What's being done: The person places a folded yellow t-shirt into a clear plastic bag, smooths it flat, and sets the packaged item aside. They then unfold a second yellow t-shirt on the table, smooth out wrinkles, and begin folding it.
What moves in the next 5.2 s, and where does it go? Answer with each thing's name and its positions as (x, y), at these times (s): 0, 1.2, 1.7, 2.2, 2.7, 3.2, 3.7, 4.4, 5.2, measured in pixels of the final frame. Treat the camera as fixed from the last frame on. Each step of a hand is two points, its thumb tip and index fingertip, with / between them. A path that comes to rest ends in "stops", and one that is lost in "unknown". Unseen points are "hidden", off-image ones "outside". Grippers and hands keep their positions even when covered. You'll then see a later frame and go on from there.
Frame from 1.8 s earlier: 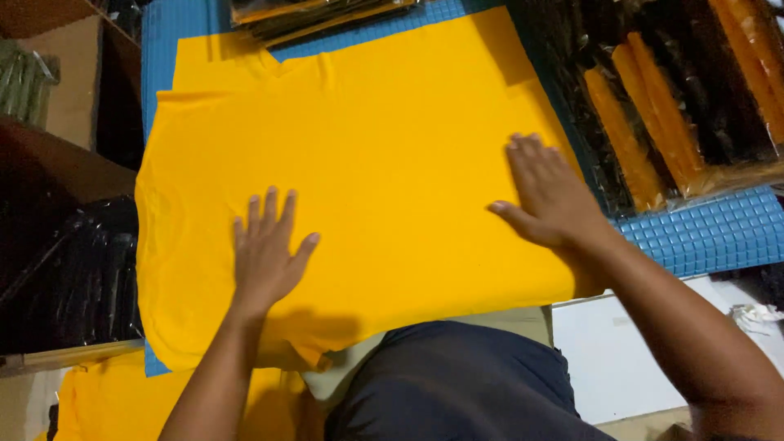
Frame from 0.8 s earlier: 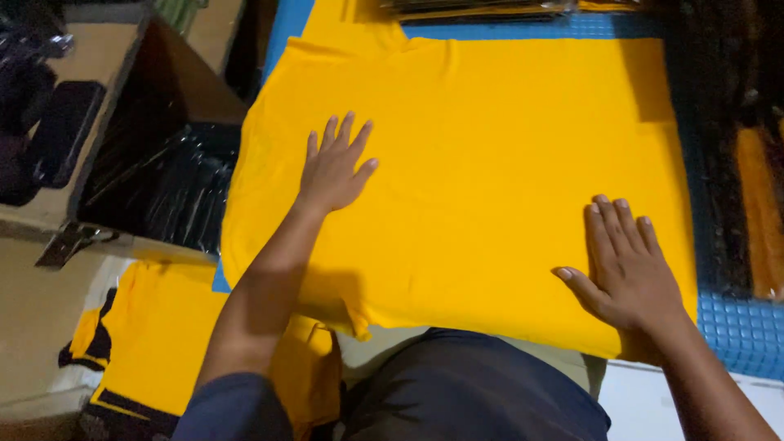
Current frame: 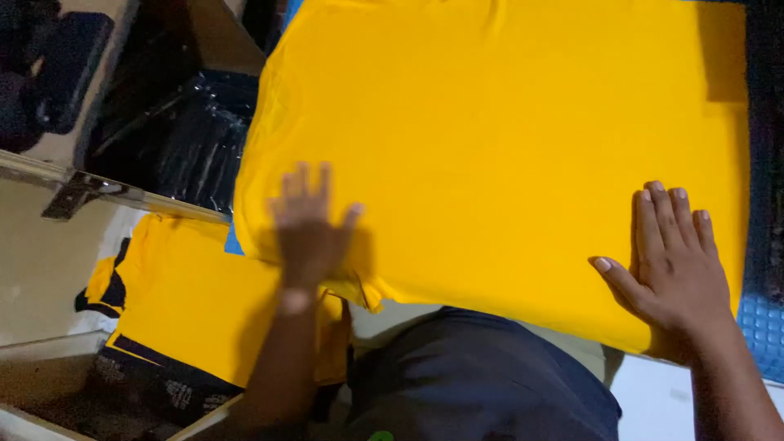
yellow t-shirt: (484, 141) (484, 141) (480, 145) (491, 119) (486, 112) (485, 110) (491, 111) (505, 148) (498, 156)
left hand: (360, 208)/(326, 167) (348, 273)/(349, 255) (284, 259)/(287, 251) (356, 63)/(329, 55) (412, 67)/(383, 63) (375, 55)/(359, 38) (294, 98)/(278, 102) (292, 143)/(272, 154) (280, 150)/(270, 156)
right hand: (604, 262)/(646, 193) (657, 351)/(631, 298) (713, 345)/(695, 308) (758, 183)/(759, 178) (732, 154)/(731, 148) (719, 162)/(745, 143) (709, 166)/(748, 141) (733, 222)/(755, 217) (363, 109)/(338, 78)

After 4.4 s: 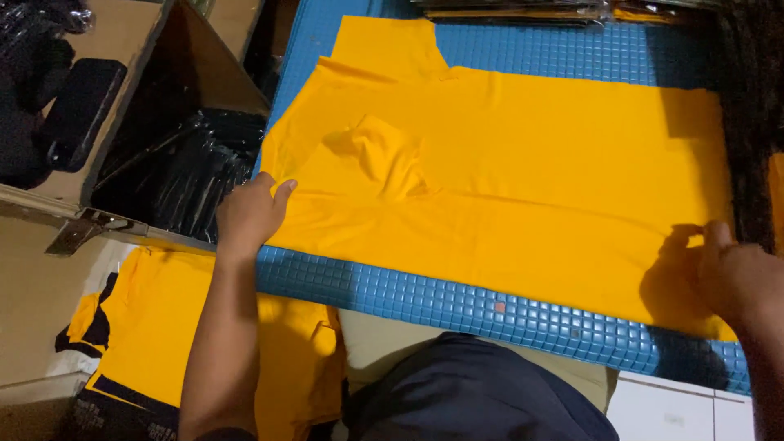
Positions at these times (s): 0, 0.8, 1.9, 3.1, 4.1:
left hand: (290, 181)/(270, 190) (279, 187)/(268, 192) (352, 221)/(329, 197) (247, 223)/(231, 223) (344, 224)/(296, 197)
right hand: (702, 247)/(720, 242) (360, 149)/(335, 121) (381, 151)/(366, 126) (395, 146)/(378, 125) (384, 139)/(355, 118)

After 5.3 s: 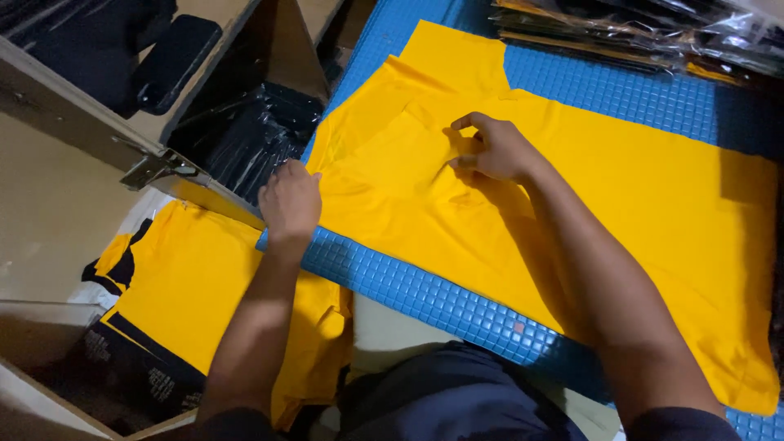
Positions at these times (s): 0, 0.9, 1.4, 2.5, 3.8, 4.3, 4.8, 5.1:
yellow t-shirt: (527, 206) (524, 205) (516, 198) (524, 189) (525, 193) stops
left hand: (316, 174)/(296, 168) (326, 165)/(305, 173) (482, 211)/(485, 193) (502, 197)/(475, 188) (509, 270)/(523, 222) (398, 148)/(386, 127) (389, 131)/(367, 138) (382, 129)/(367, 140)
right hand: (457, 163)/(461, 125) (494, 209)/(506, 198) (636, 298)/(660, 263) (727, 310)/(746, 280) (652, 313)/(690, 261) (571, 254)/(579, 216) (445, 153)/(453, 130) (448, 160)/(462, 127)

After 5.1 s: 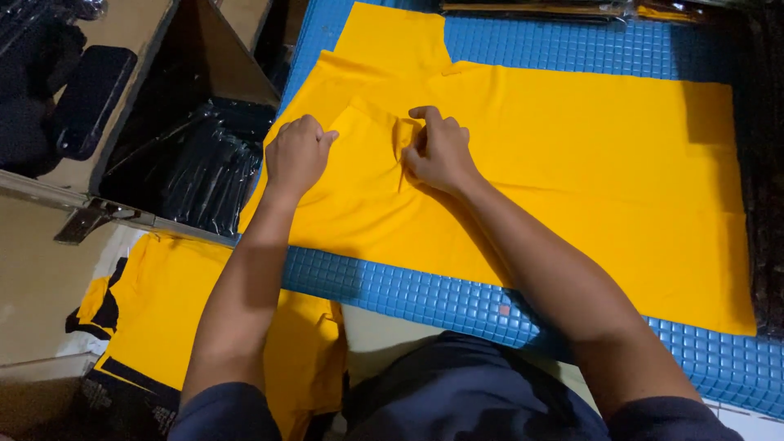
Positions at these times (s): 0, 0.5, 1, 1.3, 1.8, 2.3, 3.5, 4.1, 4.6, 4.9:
left hand: (333, 129)/(319, 144) (323, 132)/(307, 142) (316, 143)/(298, 153) (311, 152)/(292, 159) (289, 172)/(267, 186) (293, 184)/(280, 179) (336, 215)/(313, 187) (368, 203)/(332, 174) (343, 207)/(287, 190) (342, 207)/(287, 189)
right hand: (405, 150)/(413, 114) (403, 160)/(422, 130) (396, 163)/(421, 151) (398, 163)/(421, 151) (398, 161)/(421, 151) (399, 160)/(423, 152) (409, 151)/(423, 146) (374, 132)/(382, 105) (388, 138)/(373, 120) (375, 139)/(358, 121)

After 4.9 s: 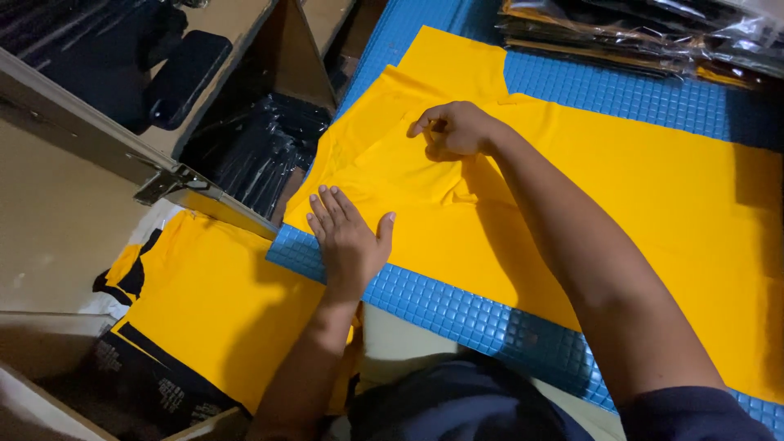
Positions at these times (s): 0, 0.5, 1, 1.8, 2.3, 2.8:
right hand: (428, 152)/(415, 134) (436, 149)/(426, 132) (438, 142)/(412, 123) (457, 157)/(434, 130) (432, 146)/(411, 125) (429, 135)/(409, 124)

